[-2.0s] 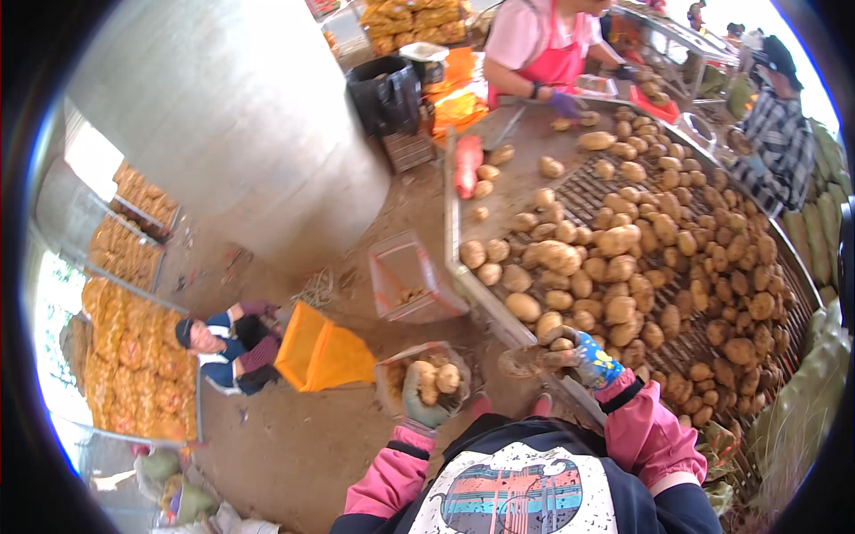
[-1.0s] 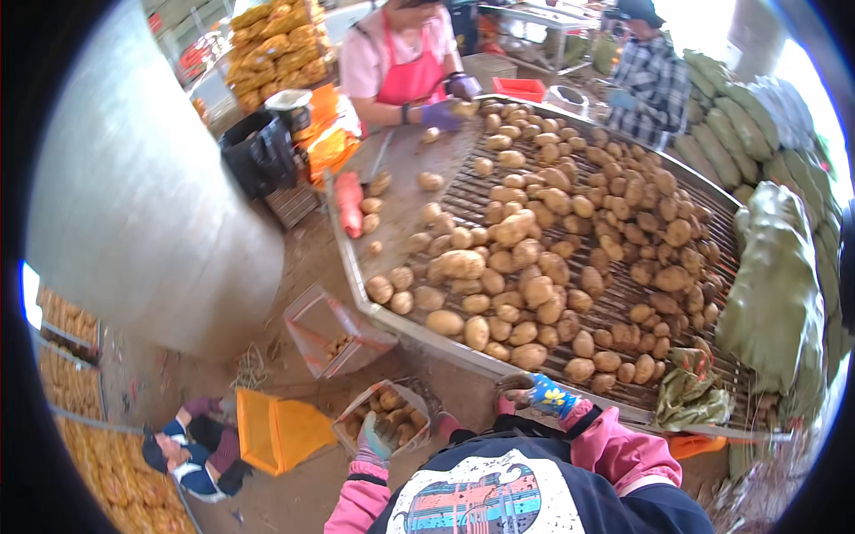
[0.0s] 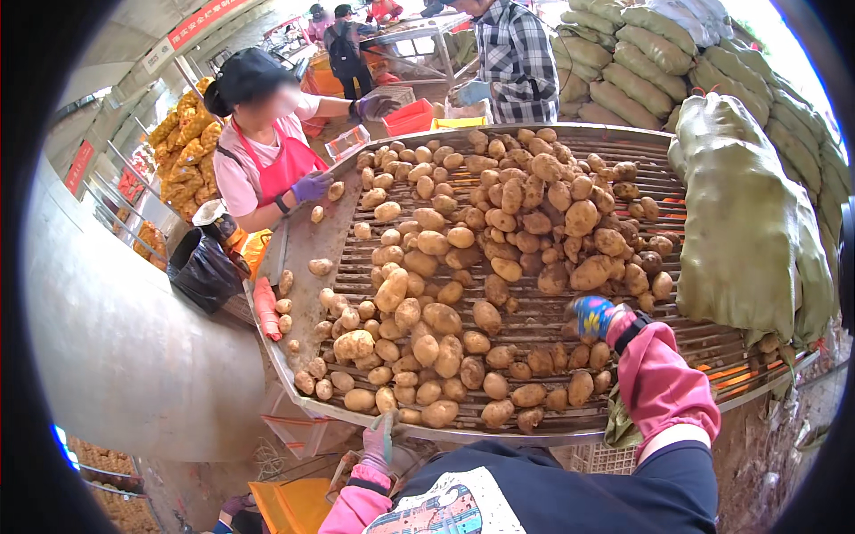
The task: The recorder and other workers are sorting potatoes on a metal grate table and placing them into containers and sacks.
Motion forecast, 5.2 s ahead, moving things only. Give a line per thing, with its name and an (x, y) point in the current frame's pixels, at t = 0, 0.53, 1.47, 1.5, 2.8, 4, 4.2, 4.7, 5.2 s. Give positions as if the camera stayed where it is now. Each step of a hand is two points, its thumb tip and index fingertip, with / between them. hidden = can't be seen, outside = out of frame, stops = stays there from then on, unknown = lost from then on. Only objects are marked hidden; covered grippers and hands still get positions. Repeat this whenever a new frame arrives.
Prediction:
small brown potatoes: (569, 324) (540, 323) (424, 398) (423, 408) (404, 448) (347, 501) (361, 493) hidden hidden
large pale potato with a knob: hidden hidden hidden hidden (423, 248) (436, 389) (410, 414) (367, 451) (374, 442)
left hand: (388, 415)/(394, 412) (387, 416)/(392, 413) (395, 393)/(424, 390) (388, 394)/(423, 391) (380, 442)/(389, 449) (329, 501)/(338, 503) (341, 495)/(351, 489) (326, 459)/(331, 448) (353, 443)/(370, 440)
right hand: (575, 329)/(569, 315) (540, 326)/(543, 313) (425, 385)/(423, 372) (420, 389)/(416, 373) (421, 262)/(439, 240) (447, 382)/(432, 384) (412, 416)/(410, 406) (371, 459)/(368, 440) (363, 448)/(369, 434)

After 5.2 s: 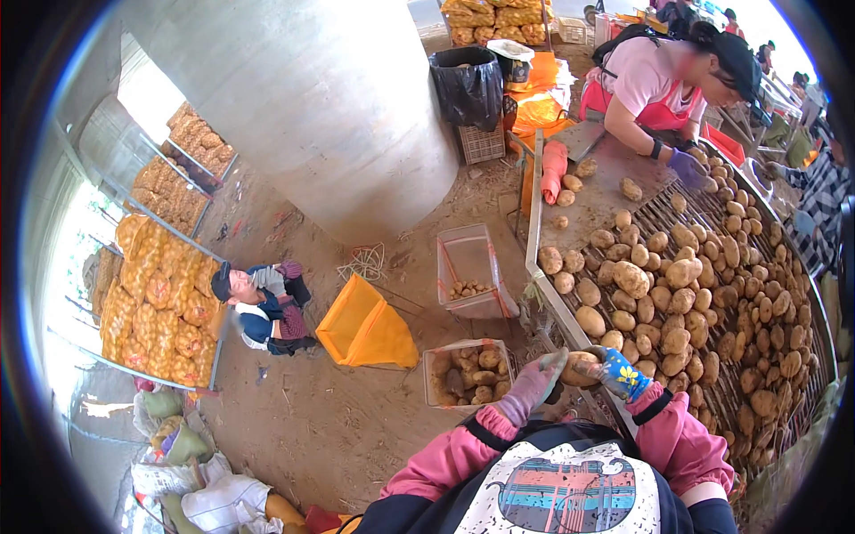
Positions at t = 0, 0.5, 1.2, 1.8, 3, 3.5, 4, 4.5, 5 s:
large pale potato with a knob: (578, 368) (596, 363) (597, 357) (596, 375) (653, 352) hidden hidden hidden hidden
left hand: (564, 354)/(563, 361) (586, 342)/(586, 370) (582, 345)/(573, 346) (584, 349)/(569, 364) (451, 367)/(466, 366) (501, 341)/(511, 349) (526, 341)/(529, 350) (518, 353)/(522, 363) (557, 345)/(557, 352)
right hand: (576, 368)/(576, 358) (588, 385)/(592, 349) (586, 374)/(594, 344) (589, 376)/(584, 362) (670, 337)/(654, 343) (673, 329)/(674, 319) (689, 367)/(705, 363) (669, 321)/(688, 324) (723, 321)/(739, 306)

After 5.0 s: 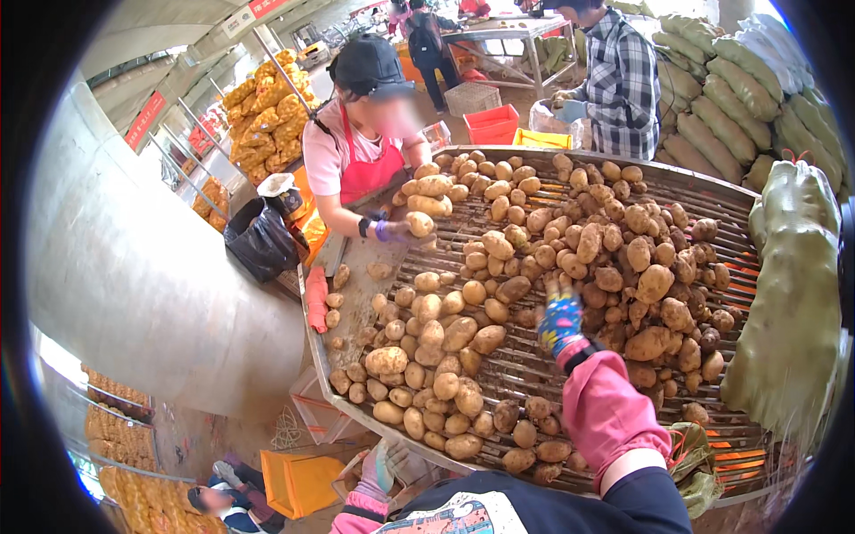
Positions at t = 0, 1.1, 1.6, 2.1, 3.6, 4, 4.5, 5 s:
handful of small knobby potatoes: hidden hidden hidden hidden (433, 459) (433, 458) (463, 449) (446, 449)
left hand: (382, 440)/(395, 440) (368, 466)/(383, 465) (380, 447)/(394, 447) (402, 416)/(426, 416) (418, 434)/(437, 444) (415, 434)/(434, 445) (461, 422)/(477, 415) (433, 431)/(455, 430)
right hand: (540, 311)/(551, 282) (544, 282)/(563, 276) (520, 315)/(529, 311) (469, 372)/(467, 363) (605, 314)/(623, 282) (624, 284)/(643, 262) (536, 386)/(528, 364) (620, 297)/(640, 274)

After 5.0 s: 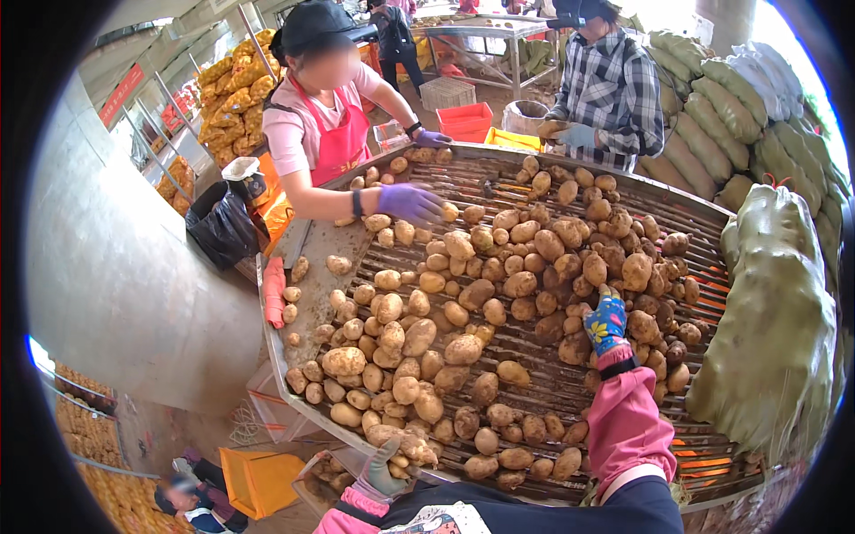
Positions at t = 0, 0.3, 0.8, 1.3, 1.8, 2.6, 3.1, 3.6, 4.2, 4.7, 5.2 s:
handful of small knobby potatoes: (405, 457) (411, 456) (407, 456) (420, 448) (396, 446) (394, 415) (385, 439) (395, 440) (404, 446) (409, 443) (402, 447)
long lumpy brown potato: hidden hidden hidden hidden hidden hidden (616, 356) (616, 356) (591, 323) (553, 378) (531, 376)
left hand: (390, 439)/(413, 437) (397, 440)/(416, 441) (395, 440)/(411, 442) (398, 437)/(424, 435) (369, 436)/(391, 436) (366, 398)/(388, 395) (362, 421)/(385, 415) (370, 425)/(395, 419) (377, 431)/(409, 425) (386, 427)/(418, 421) (377, 431)/(409, 425)
right hand: (584, 306)/(605, 284) (567, 295)/(588, 272) (558, 327)/(560, 307) (453, 422)/(444, 408) (524, 398)/(533, 375) (528, 370)/(515, 353) (518, 392)/(511, 363) (546, 385)/(548, 365) (572, 339)/(585, 320) (561, 383)/(572, 373) (596, 355)/(606, 328)

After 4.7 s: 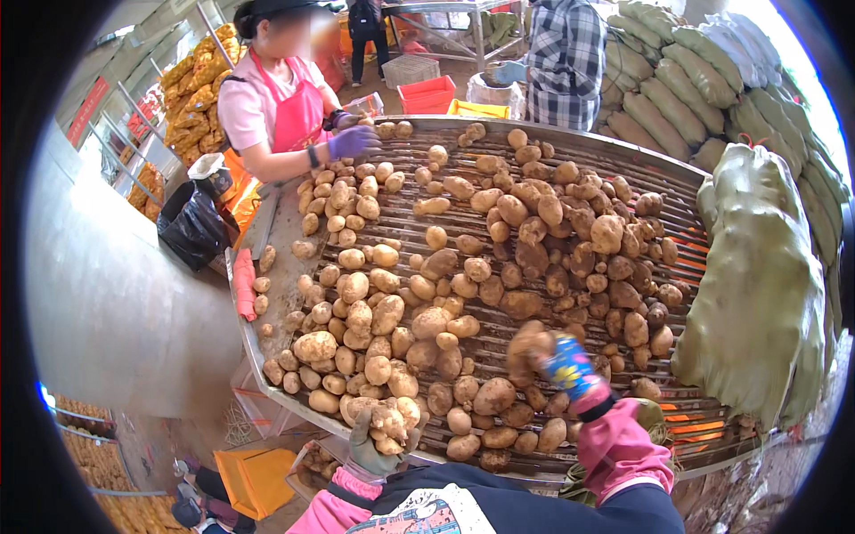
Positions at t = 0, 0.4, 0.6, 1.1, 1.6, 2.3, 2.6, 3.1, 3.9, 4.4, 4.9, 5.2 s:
handful of small knobby potatoes: (386, 425) (379, 429) (386, 428) (386, 425) (381, 415) (395, 419) (399, 418) (393, 422) (405, 420) (356, 427) (285, 471) (283, 498)
long lumpy brown potato: (529, 347) (504, 347) (504, 347) (504, 347) (504, 347) (504, 347) (504, 347) (504, 347) (504, 347) (504, 347) (504, 347) hidden
large multi-lobed potato: hidden hidden hidden (635, 330) (635, 330) (635, 330) (635, 330) (634, 336) (628, 350) (598, 370) (439, 422) (370, 452)
left hand: (360, 410)/(392, 401) (352, 415)/(384, 406) (357, 412)/(389, 404) (355, 409)/(396, 399) (348, 401)/(384, 392) (354, 403)/(393, 394) (362, 399)/(400, 393) (357, 403)/(390, 398) (367, 404)/(404, 398) (320, 412)/(349, 415) (260, 463)/(278, 474) (268, 495)/(274, 491)
right hand: (538, 352)/(549, 341) (573, 322)/(581, 293) (571, 316)/(572, 291) (543, 340)/(533, 317) (433, 442)/(426, 404) (623, 376)/(637, 362) (627, 396)/(644, 384) (628, 348)/(637, 343) (644, 344)/(630, 345) (638, 368)/(615, 362) (456, 424)/(442, 423) (363, 450)/(363, 452)

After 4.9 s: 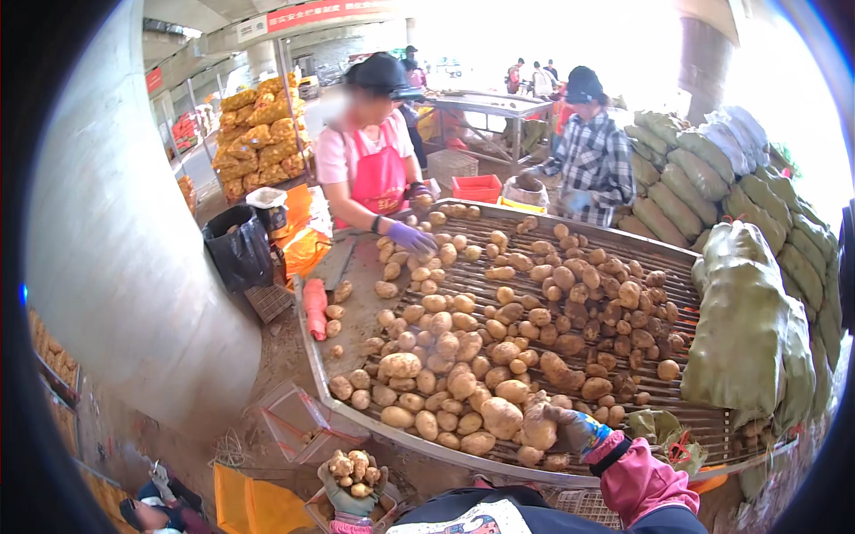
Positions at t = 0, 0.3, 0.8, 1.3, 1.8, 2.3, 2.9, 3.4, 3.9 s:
handful of small knobby potatoes: (354, 471) (322, 511) outside outside (333, 509) hidden hidden hidden hidden
large multi-lobed potato: (520, 421) (454, 451) (371, 494) (357, 492) stops
left hand: (324, 461)/(346, 473) (302, 506)/(312, 503) outside outside (333, 512)/(344, 507) (330, 518)/(340, 512) (363, 526)/(346, 521) (371, 531)/(367, 525) (367, 509)/(358, 502)
right hand: (546, 408)/(527, 416) (467, 434)/(456, 445) (353, 489)/(365, 490) (417, 494)/(418, 480) (459, 491)/(463, 483) (463, 488)/(468, 479) (464, 489)/(468, 480) (462, 489)/(467, 480) (461, 445)/(466, 446)

